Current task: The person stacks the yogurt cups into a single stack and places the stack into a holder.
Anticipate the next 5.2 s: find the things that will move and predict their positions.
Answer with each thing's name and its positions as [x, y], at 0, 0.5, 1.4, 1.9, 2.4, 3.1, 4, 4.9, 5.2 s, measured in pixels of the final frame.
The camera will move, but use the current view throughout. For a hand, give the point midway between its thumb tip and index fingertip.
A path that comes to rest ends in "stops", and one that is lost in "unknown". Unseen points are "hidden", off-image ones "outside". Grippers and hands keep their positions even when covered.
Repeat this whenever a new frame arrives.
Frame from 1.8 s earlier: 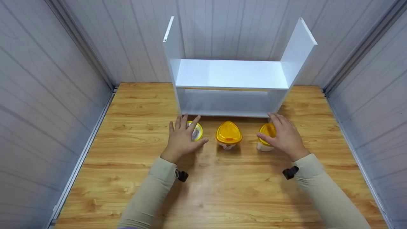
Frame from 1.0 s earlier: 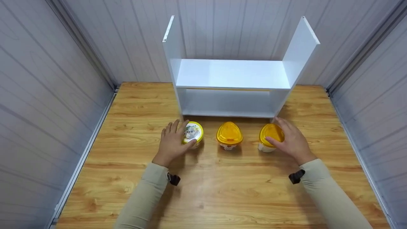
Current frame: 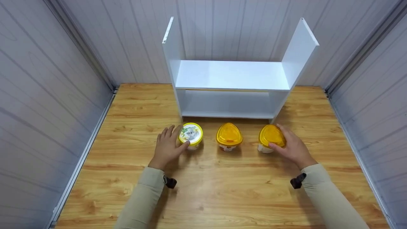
yogurt cup with orange triangular lid and white label: [270, 138] [270, 138] [270, 138] [271, 138] [271, 138] [270, 136] [269, 130] [267, 124] [265, 123]
right hand: [270, 133] [271, 133] [272, 133] [272, 133] [273, 133] [271, 130] [270, 124] [267, 117] [266, 116]

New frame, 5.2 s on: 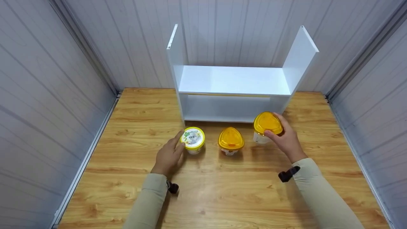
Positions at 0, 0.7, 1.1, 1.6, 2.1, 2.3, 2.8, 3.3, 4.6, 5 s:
yogurt cup with orange triangular lid and white label: [266, 127] [262, 124] [259, 123] [256, 121] [253, 119] [251, 119] [245, 118] [239, 118] [221, 120] [216, 121]
right hand: [267, 120] [262, 117] [260, 116] [256, 114] [253, 112] [251, 111] [245, 110] [238, 110] [220, 112] [216, 113]

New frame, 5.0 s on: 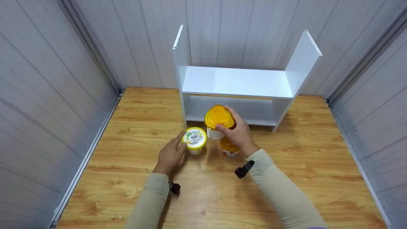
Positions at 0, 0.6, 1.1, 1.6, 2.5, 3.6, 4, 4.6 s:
yogurt cup with orange triangular lid and white label: [219, 122] [213, 124] [210, 124] [206, 124] [200, 126] [196, 127] stops
right hand: [219, 114] [212, 115] [209, 116] [205, 116] [199, 118] [193, 119] stops

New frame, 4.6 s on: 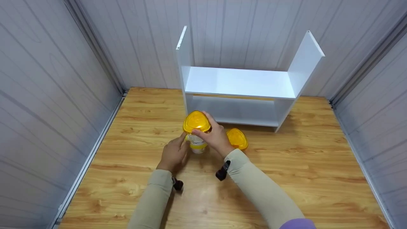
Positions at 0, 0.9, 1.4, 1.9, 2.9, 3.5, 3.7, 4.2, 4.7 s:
right hand: [195, 119] [199, 117] [214, 114] [226, 117] [235, 129] [233, 135] stops

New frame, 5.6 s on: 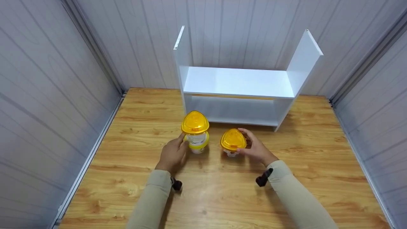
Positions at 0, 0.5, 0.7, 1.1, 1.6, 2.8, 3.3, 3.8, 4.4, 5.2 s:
strawberry yogurt cup with orange triangular lid: [233, 142] [233, 142] [233, 142] [233, 142] [233, 141] [235, 135] [235, 133] [233, 131] [232, 128] [231, 123]
right hand: [235, 138] [235, 138] [235, 138] [234, 138] [234, 136] [236, 130] [235, 128] [234, 125] [233, 122] [231, 117]

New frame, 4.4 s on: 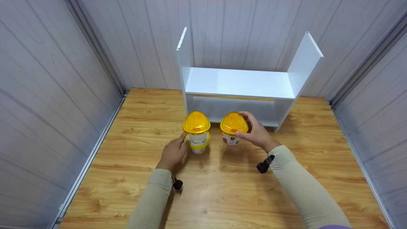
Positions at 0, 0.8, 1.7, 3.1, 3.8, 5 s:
strawberry yogurt cup with orange triangular lid: [233, 128] [232, 123] [230, 116] [223, 107] [215, 103] [201, 104]
right hand: [234, 122] [232, 117] [230, 109] [223, 99] [216, 96] [201, 96]

